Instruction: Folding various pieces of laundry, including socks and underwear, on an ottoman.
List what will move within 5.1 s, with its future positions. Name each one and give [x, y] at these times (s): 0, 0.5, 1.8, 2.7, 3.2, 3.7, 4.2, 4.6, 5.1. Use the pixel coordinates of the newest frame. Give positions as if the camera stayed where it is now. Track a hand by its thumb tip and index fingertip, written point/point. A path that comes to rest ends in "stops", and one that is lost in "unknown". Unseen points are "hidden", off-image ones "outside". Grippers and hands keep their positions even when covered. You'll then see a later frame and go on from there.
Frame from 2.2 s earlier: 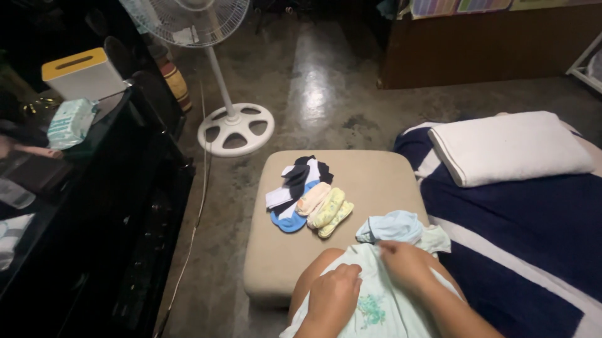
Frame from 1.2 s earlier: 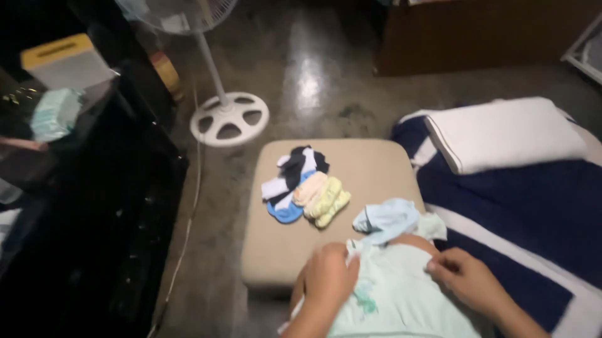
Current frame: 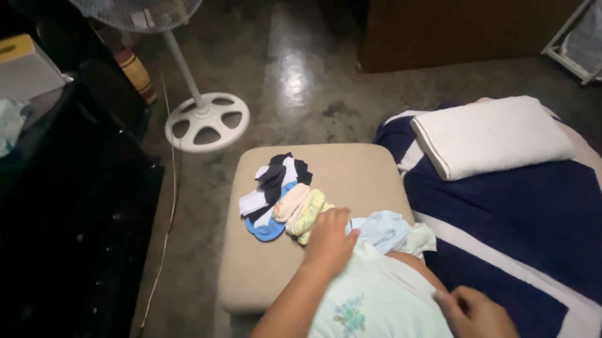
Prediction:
mint green underwear with flower print: [376, 299] [367, 308] [370, 310] [362, 204] [373, 293] [371, 295] [377, 309] stops
left hand: [355, 232]/[345, 219] outside outside [282, 178]/[272, 166] [273, 322]/[271, 315] [258, 331]/[257, 330] outside outside outside
right hand: [437, 294]/[449, 308] outside outside [443, 184]/[444, 172] [483, 336]/[480, 321] [494, 336]/[491, 334] outside outside outside

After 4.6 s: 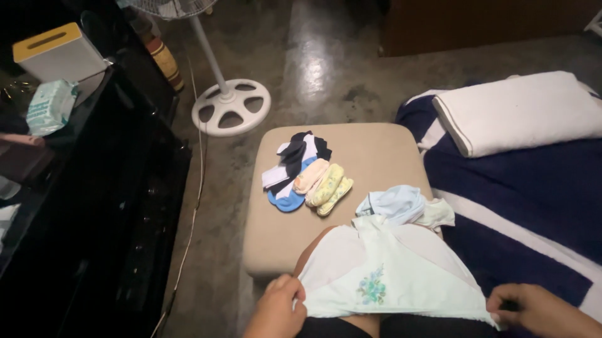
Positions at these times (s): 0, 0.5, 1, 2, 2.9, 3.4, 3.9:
mint green underwear with flower print: [388, 274] [387, 270] [387, 268] [385, 264] [383, 253] [381, 248] [379, 246]
left hand: [300, 304]/[299, 297] [348, 313]/[349, 308] [343, 314]/[337, 308] [334, 292]/[330, 291] [342, 279]/[342, 276] [338, 271]/[341, 269] [359, 277]/[357, 272]
right hand: [489, 318]/[494, 319] [445, 319]/[439, 307] [444, 320]/[433, 304] [433, 298]/[424, 282] [428, 275]/[424, 266] [418, 270]/[417, 259] [415, 269]/[408, 248]

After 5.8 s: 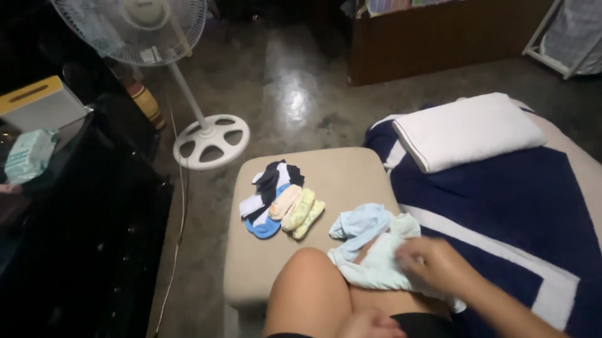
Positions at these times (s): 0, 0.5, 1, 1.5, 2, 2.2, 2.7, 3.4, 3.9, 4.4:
mint green underwear with flower print: [384, 263] [381, 250] [391, 252] [398, 251] [403, 254] [404, 254] [396, 247] [425, 305] [411, 292] [415, 295]
left hand: [357, 307]/[367, 315] [351, 256]/[346, 259] [383, 274]/[386, 253] [403, 282]/[401, 278] [393, 272]/[390, 271] [400, 279]/[395, 269] [390, 256]/[389, 241] [408, 308]/[415, 289] [402, 288]/[393, 287] [403, 285]/[392, 283]
right hand: [403, 264]/[393, 251] [402, 282]/[391, 265] [423, 276]/[426, 269] [421, 253]/[422, 256] [413, 287]/[409, 267] [424, 278]/[421, 270] [443, 260]/[437, 256] [426, 311]/[428, 300] [413, 291]/[425, 291] [421, 284]/[431, 286]

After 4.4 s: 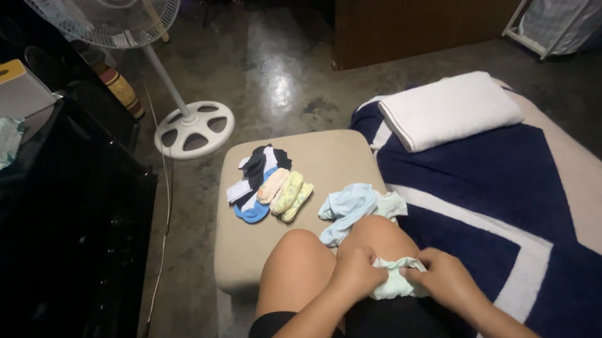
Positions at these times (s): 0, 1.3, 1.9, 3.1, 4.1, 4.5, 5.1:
mint green underwear with flower print: [397, 279] [402, 277] [402, 276] [396, 265] [397, 266] [398, 268] [390, 256]
left hand: [385, 270]/[375, 268] [393, 280]/[391, 273] [383, 266]/[388, 259] [380, 288]/[381, 267] [390, 267]/[366, 259] [388, 274]/[378, 265] [368, 238]/[364, 238]
right hand: [402, 268]/[412, 269] [423, 273]/[407, 265] [409, 278]/[407, 269] [405, 270]/[395, 251] [410, 271]/[393, 250] [411, 270]/[403, 254] [409, 267]/[401, 247]

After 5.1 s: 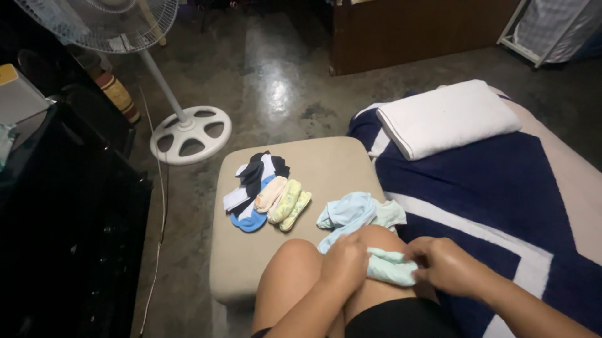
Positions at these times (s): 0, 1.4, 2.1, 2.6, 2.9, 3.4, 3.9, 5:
mint green underwear with flower print: [389, 267] [404, 266] [402, 272] [406, 266] [385, 271] [390, 269] [365, 232] [274, 191]
light blue underwear: [346, 214] [346, 214] [346, 214] [346, 214] [346, 214] [346, 214] [346, 214] [335, 192]
left hand: [367, 249]/[363, 248] [407, 266]/[401, 256] [406, 272]/[408, 264] [412, 274]/[393, 254] [372, 271]/[374, 258] [370, 281]/[371, 277] [366, 247]/[357, 213] [324, 196]/[328, 203]
right hand: [409, 278]/[401, 258] [419, 271]/[426, 272] [415, 279]/[419, 277] [415, 271]/[413, 250] [399, 276]/[400, 264] [408, 266]/[402, 254] [367, 237]/[358, 226] [347, 182]/[347, 185]

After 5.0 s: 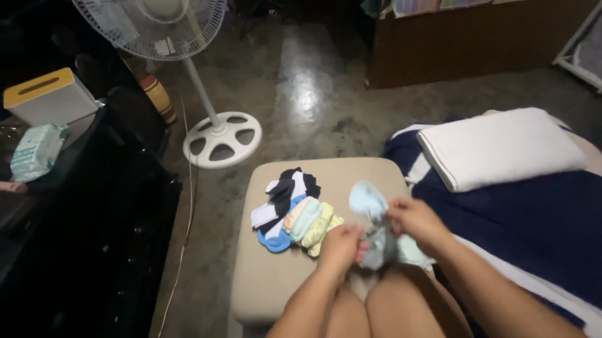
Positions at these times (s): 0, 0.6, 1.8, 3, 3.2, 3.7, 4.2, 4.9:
light blue underwear: [373, 225] [409, 290] [416, 239] [458, 285] [420, 222] [419, 291] [428, 293] [428, 286]
left hand: [360, 228]/[363, 235] [421, 219]/[418, 204] [344, 229]/[326, 227] [368, 284]/[360, 269] [330, 186]/[327, 183] [330, 329]/[331, 316] [308, 306]/[325, 292] [316, 250]/[321, 241]
right hand: [386, 214]/[385, 216] [420, 228]/[422, 200] [507, 210]/[486, 205] [561, 176]/[546, 180] [538, 180]/[526, 170] [536, 316]/[515, 304] [550, 323]/[539, 313] [534, 281]/[528, 255]

